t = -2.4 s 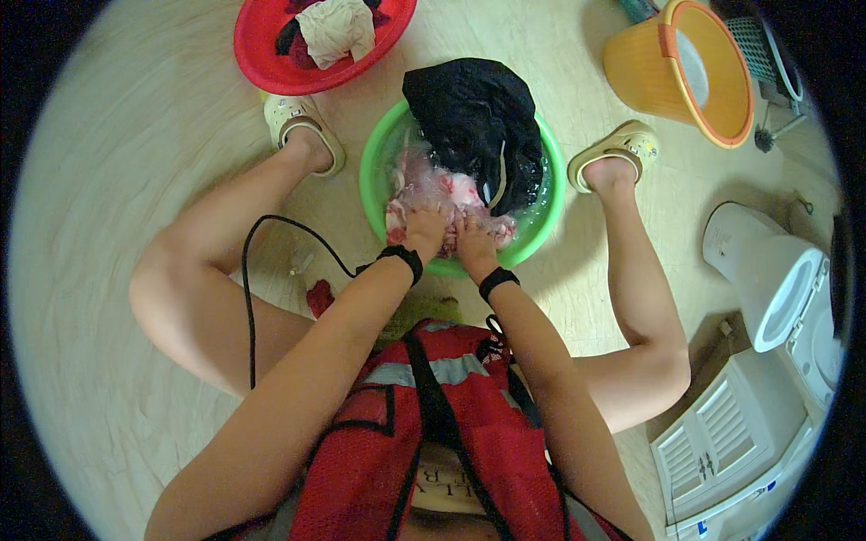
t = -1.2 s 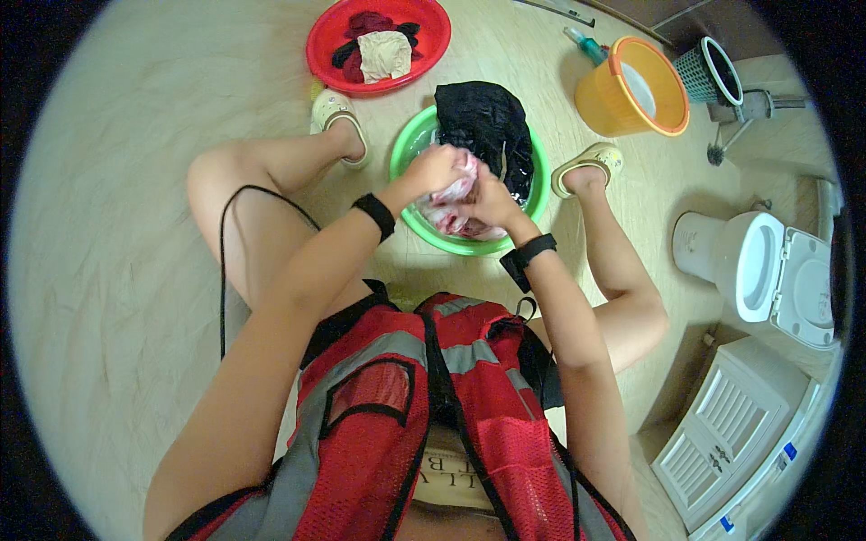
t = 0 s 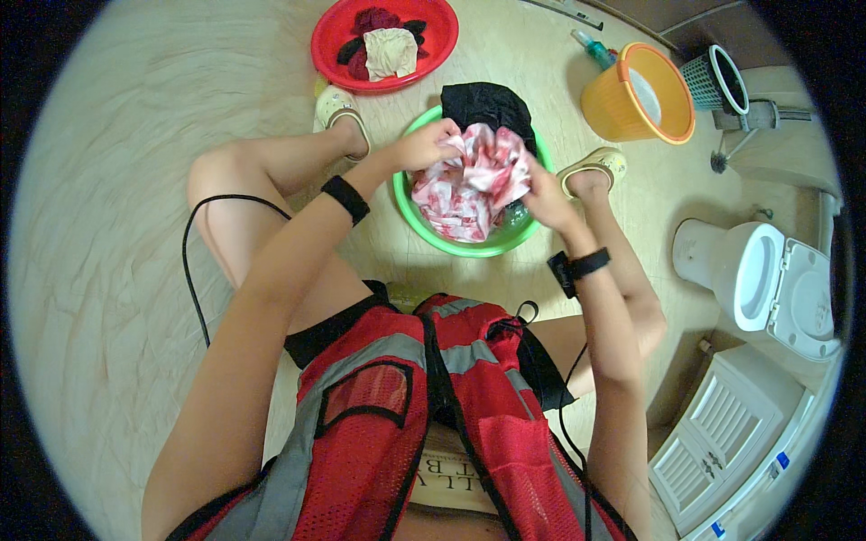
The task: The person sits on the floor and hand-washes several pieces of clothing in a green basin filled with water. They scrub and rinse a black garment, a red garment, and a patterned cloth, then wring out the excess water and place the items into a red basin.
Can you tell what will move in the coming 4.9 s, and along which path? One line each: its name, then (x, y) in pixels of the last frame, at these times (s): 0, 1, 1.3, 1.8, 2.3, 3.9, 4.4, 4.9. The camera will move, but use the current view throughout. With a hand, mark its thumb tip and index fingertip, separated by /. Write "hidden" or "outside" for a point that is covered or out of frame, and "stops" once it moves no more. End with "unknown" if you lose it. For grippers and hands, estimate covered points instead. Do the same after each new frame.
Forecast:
pink and white floral garment: (470, 180) (453, 208) (455, 194) (455, 210) (457, 205) (472, 188) (462, 196) (453, 211)
left hand: (459, 157)/(460, 147) (448, 218)/(444, 214) (448, 209)/(444, 207) (437, 185)/(439, 162) (451, 187)/(436, 191) (489, 173)/(477, 155) (445, 227)/(456, 178) (443, 217)/(448, 199)
right hand: (517, 184)/(510, 144) (458, 243)/(463, 226) (457, 206)/(458, 186) (470, 238)/(472, 227) (472, 204)/(485, 189) (501, 193)/(505, 180) (455, 248)/(474, 201) (462, 232)/(467, 219)

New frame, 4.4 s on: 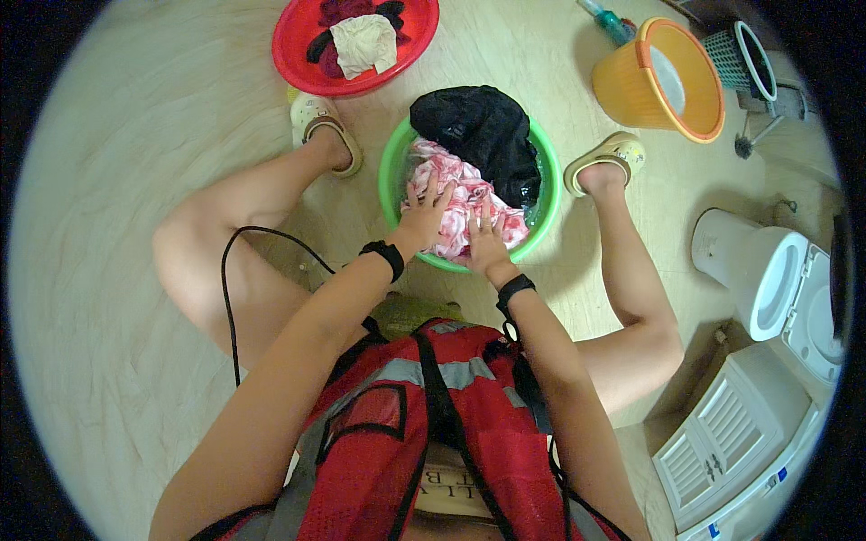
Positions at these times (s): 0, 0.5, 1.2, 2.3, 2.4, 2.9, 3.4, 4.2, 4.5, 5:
pink and white floral garment: (459, 203) (452, 212) (449, 222) (455, 217) (456, 221) (464, 225) (448, 260) (493, 196) (498, 201) (495, 209)
left hand: (442, 238)/(450, 183) (441, 221)/(446, 199) (439, 232)/(438, 199) (451, 219)/(451, 209) (448, 219)/(449, 201) (454, 207)/(454, 194) (482, 246)/(487, 228) (599, 123)/(591, 121) (583, 122)/(573, 77) (598, 148)/(597, 145)
right hand: (454, 260)/(472, 206) (462, 236)/(468, 220) (463, 246)/(469, 220) (467, 231)/(472, 222) (469, 231)/(476, 220) (507, 227)/(527, 205) (535, 236)/(539, 172) (477, 213)/(495, 127) (491, 183)/(490, 147) (497, 164)/(487, 149)

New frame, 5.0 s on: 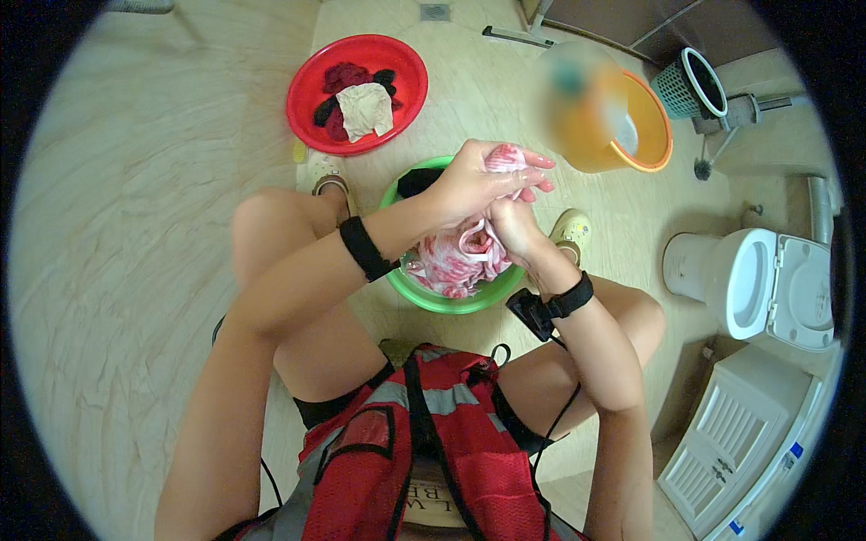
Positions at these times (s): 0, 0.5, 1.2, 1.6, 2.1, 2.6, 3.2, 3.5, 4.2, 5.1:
pink and white floral garment: (474, 233) (467, 230) (501, 198) (507, 180) (492, 165) (488, 159) (504, 134) (504, 138) (483, 140) (501, 141)
left hand: (540, 174)/(542, 174) (525, 145)/(506, 170) (522, 234)/(528, 186) (530, 190)/(530, 162) (551, 174)/(541, 161) (534, 142)/(523, 137) (516, 212)/(517, 184) (529, 201)/(526, 162) (535, 143)/(526, 138) (536, 179)/(535, 126)
right hand: (474, 201)/(466, 192) (476, 203)/(468, 182) (499, 162)/(506, 149) (490, 147)/(495, 122) (465, 218)/(469, 171) (471, 179)/(480, 163) (492, 139)/(504, 127) (491, 132)/(508, 113) (463, 202)/(453, 171) (514, 133)/(511, 115)

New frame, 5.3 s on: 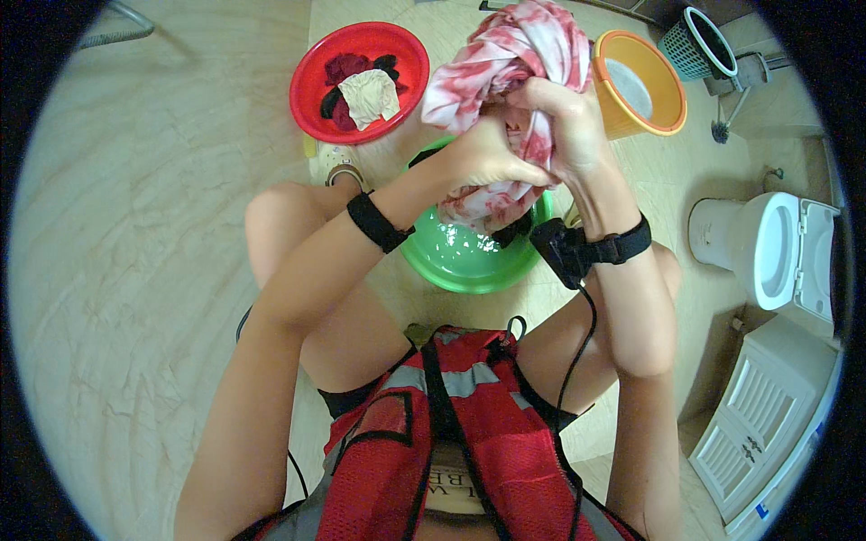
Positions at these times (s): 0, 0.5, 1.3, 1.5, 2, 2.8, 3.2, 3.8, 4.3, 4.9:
pink and white floral garment: (514, 108) (492, 92) (448, 63) (440, 62) (395, 44) (387, 108) (388, 112) (373, 96) (365, 89) (375, 94)
left hand: (560, 187)/(547, 122) (562, 152)/(545, 100) (519, 130)/(505, 71) (507, 112)/(488, 66) (471, 63)/(468, 59) (418, 53)/(423, 56) (411, 41)/(412, 57) (490, 132)/(479, 114) (491, 88)/(472, 82) (472, 56)/(457, 67)
right hand: (521, 91)/(519, 71) (492, 95)/(494, 81) (469, 18)/(457, 22) (440, 18)/(432, 19) outside/(359, 3) (421, 147)/(415, 112) (420, 127)/(435, 125) (398, 62)/(409, 64) (373, 63)/(390, 39) (432, 159)/(432, 112)

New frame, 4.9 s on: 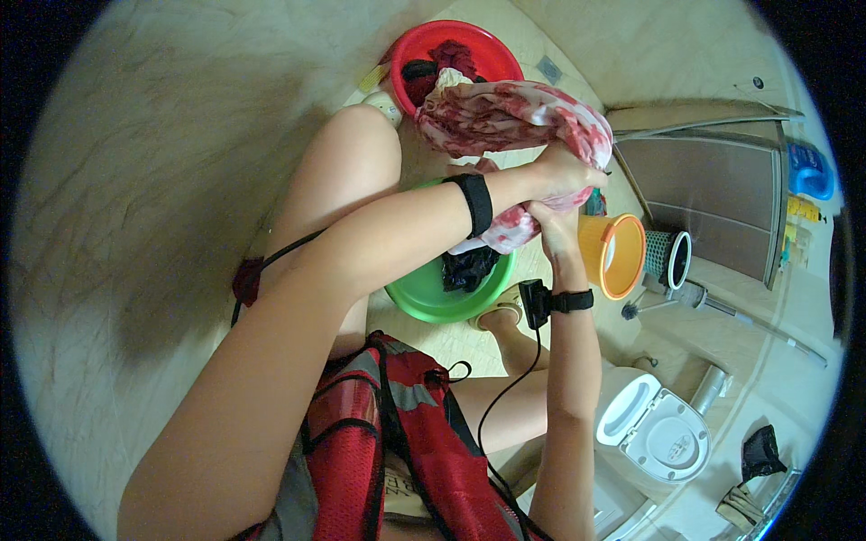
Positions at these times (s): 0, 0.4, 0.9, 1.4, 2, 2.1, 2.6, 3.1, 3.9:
pink and white floral garment: (534, 133) (524, 127) (546, 149) (535, 150) (533, 148) (536, 149) (546, 147) (566, 155) (543, 162)
left hand: (603, 180)/(587, 173) (598, 172)/(581, 164) (574, 246)/(563, 234) (560, 227)/(557, 211) (591, 223)/(582, 205) (592, 223)/(585, 202) (618, 225)/(614, 196) (587, 204)/(579, 242) (585, 210)/(581, 224)
right hand: (524, 195)/(540, 171) (527, 180)/(543, 171) (593, 179)/(587, 179) (579, 179)/(592, 169) (532, 216)/(539, 198) (533, 211)/(541, 195) (567, 203)/(572, 195) (633, 208)/(629, 204) (601, 201)/(617, 190)

